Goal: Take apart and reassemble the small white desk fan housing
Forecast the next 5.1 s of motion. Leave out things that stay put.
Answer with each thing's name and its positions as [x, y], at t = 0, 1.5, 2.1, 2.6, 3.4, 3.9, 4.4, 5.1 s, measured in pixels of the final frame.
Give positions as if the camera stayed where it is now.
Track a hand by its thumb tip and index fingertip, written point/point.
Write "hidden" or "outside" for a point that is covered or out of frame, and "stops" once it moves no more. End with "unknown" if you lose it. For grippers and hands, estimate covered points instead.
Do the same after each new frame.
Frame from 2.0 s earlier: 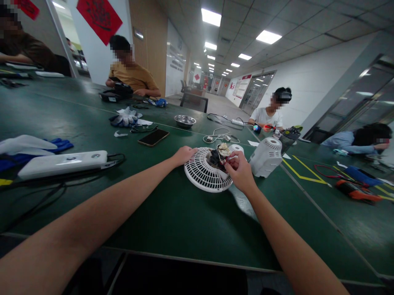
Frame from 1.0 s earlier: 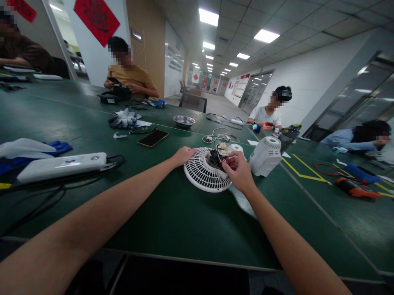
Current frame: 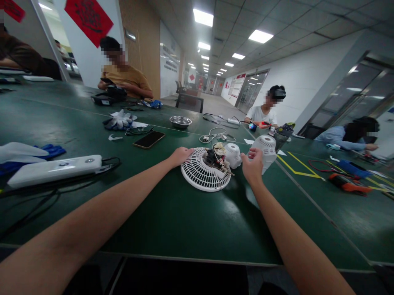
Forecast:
large white vented motor housing: [263, 153] [260, 152] [267, 144] [244, 145] [261, 150] [264, 151] [262, 154] [262, 154]
small white rounded housing cap: [232, 156] [232, 156] [232, 156] hidden hidden hidden [269, 136] [233, 153]
right hand: [243, 153]/[250, 149] [250, 161]/[268, 158] [254, 154]/[276, 153] [235, 154]/[252, 150] [259, 152]/[280, 149] [263, 151]/[281, 149] [260, 149]/[282, 144] [231, 162]/[241, 159]

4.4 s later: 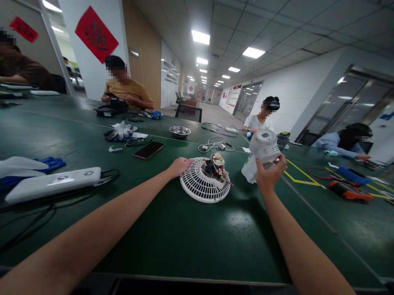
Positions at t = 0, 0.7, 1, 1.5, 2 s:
small white rounded housing cap: [265, 147] [231, 163] stops
right hand: [257, 158]/[278, 153] [230, 172]/[239, 168] [229, 168]/[230, 165] [224, 171]/[222, 172] [224, 171]/[222, 172]

